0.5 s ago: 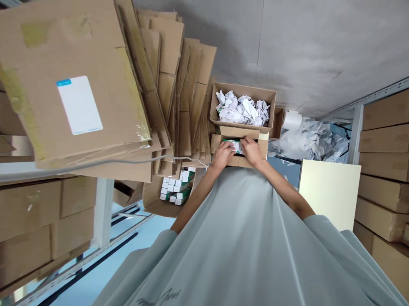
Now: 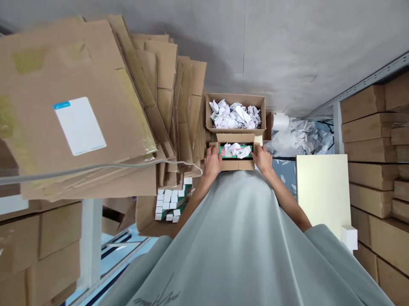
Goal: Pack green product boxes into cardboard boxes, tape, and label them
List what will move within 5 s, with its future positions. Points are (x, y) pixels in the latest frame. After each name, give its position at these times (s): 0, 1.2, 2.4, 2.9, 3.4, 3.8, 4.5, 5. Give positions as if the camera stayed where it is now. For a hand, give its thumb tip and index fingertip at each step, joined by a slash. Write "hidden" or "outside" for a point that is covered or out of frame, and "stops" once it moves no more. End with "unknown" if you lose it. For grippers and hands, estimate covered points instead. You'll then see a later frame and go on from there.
small cardboard shipping box: (236, 152) (303, 201) (334, 210) (326, 206) (334, 209) (332, 209) (327, 206) (330, 204)
left hand: (219, 155)/(218, 147) (293, 187)/(298, 181) (332, 205)/(339, 199) (311, 204)/(323, 209) (329, 199)/(336, 197) (328, 194)/(339, 198) (327, 193)/(330, 194) (329, 191)/(329, 192)
right hand: (253, 153)/(256, 149) (312, 218)/(311, 213) (334, 221)/(332, 218) (313, 216)/(321, 211) (330, 221)/(332, 219) (329, 218)/(341, 222) (330, 218)/(330, 216) (333, 217)/(333, 215)

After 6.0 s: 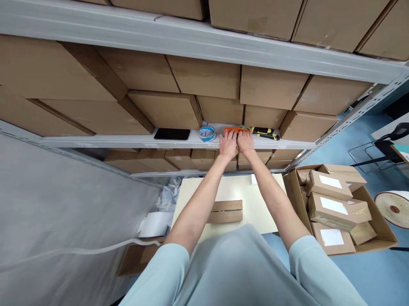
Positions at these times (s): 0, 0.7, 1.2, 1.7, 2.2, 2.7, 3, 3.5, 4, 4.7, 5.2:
orange and blue tape dispenser: (236, 132) (230, 199) (221, 222) (219, 226) (223, 221) (227, 210) (228, 209) (227, 211) (231, 210) (267, 205) (266, 206)
left hand: (236, 148)/(238, 133) (212, 203)/(212, 195) (204, 220)/(207, 215) (203, 222)/(206, 222) (204, 218)/(206, 218) (205, 212)/(206, 213) (212, 210)/(212, 212) (211, 216)/(213, 211) (230, 219)/(223, 197) (231, 218)/(221, 200) (231, 221)/(220, 199)
right hand: (241, 137)/(239, 135) (231, 207)/(233, 199) (224, 232)/(227, 222) (222, 237)/(227, 228) (225, 231)/(234, 224) (227, 220)/(237, 212) (229, 220)/(237, 212) (228, 221)/(234, 213) (230, 221)/(236, 214) (267, 209)/(270, 204) (266, 214)/(269, 209)

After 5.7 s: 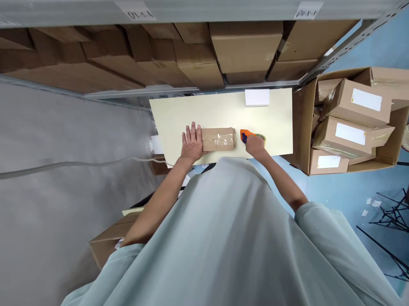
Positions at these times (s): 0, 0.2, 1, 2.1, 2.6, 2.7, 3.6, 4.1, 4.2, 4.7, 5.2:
small cardboard shipping box: (215, 139) (217, 140) (189, 144) (209, 137) (210, 140) (210, 139) (219, 144) (223, 137) (224, 138) (225, 135) (225, 134)
orange and blue tape dispenser: (254, 140) (253, 141) outside outside stops
left hand: (216, 149)/(198, 125) (225, 151)/(208, 125) (160, 12)/outside (217, 135)/(192, 128) unknown

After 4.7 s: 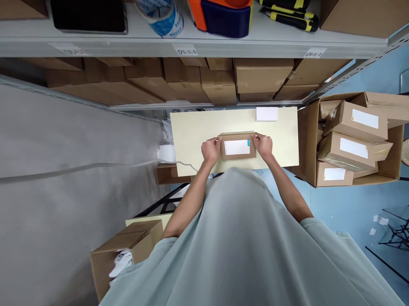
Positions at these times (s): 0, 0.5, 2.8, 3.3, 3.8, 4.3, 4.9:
white shipping label with yellow mark: hidden hidden (263, 114) (263, 113) (264, 113) (249, 112) (245, 116)
right hand: (253, 135)/(252, 136) (252, 133)/(250, 133) (268, 120)/(266, 115) (272, 118)/(268, 117) (270, 114)/(267, 112) (253, 118)/(248, 113) (256, 116)/(255, 107)

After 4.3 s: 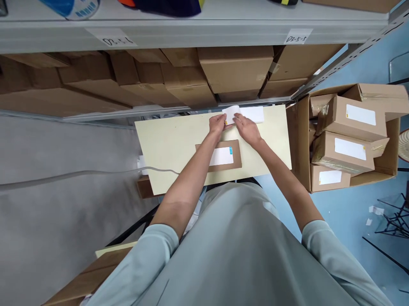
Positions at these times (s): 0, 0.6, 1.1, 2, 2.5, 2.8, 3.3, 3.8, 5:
white shipping label with yellow mark: (231, 115) (228, 119) (223, 124) (236, 185) (239, 195) (236, 196) (212, 194) (191, 202) (191, 181)
left hand: (228, 113)/(227, 117) (219, 117)/(218, 122) (214, 121)/(212, 130) (206, 192)/(214, 187) (216, 203)/(215, 198) (217, 207)/(215, 201) (200, 210)/(201, 203) (190, 210)/(194, 203) (104, 191)/(109, 195)
right hand: (236, 122)/(230, 116) (241, 119)/(239, 108) (240, 119)/(239, 109) (245, 188)/(253, 187) (246, 197)/(255, 193) (241, 198)/(250, 192) (218, 190)/(225, 177) (190, 208)/(192, 210) (213, 187)/(217, 185)

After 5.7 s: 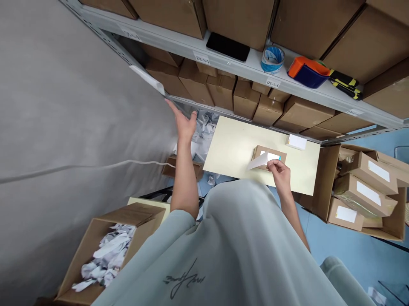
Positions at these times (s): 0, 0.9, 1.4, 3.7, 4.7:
white shipping label with yellow mark: (259, 162) (271, 164) (276, 163) (269, 157) (265, 158)
right hand: (268, 163)/(267, 165) (276, 166)/(274, 171) (277, 165)/(274, 171) (274, 156)/(277, 158) (273, 161)/(270, 161)

